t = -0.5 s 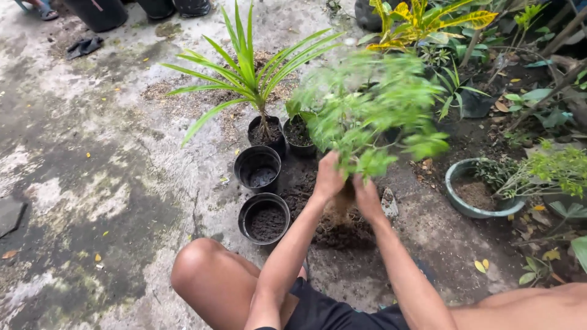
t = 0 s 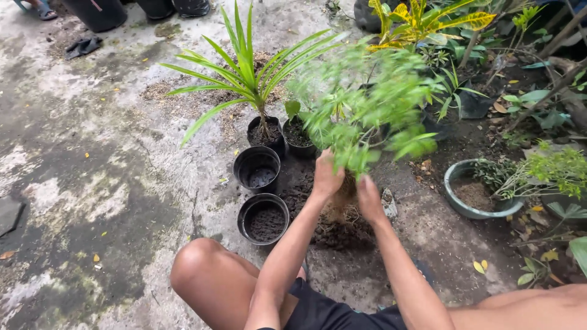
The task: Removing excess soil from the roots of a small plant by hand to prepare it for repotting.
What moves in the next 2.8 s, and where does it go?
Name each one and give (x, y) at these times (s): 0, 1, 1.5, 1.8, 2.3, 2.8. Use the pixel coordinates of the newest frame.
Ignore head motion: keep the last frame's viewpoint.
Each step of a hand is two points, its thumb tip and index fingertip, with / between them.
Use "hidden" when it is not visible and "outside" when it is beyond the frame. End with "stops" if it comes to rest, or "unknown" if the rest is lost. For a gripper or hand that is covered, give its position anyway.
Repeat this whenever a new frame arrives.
small leafy plant with root ball: (360, 131) (355, 133) (360, 131) (352, 129) (344, 128) (343, 122)
left hand: (342, 159)/(345, 153) (347, 157)/(346, 156) (346, 156)/(347, 163) (353, 167)/(351, 161) (363, 162)/(355, 157) (358, 152)/(356, 156)
right hand: (365, 175)/(355, 169) (385, 166)/(386, 153) (375, 166)/(370, 153) (361, 171)/(362, 152) (343, 178)/(361, 151) (355, 169)/(360, 150)

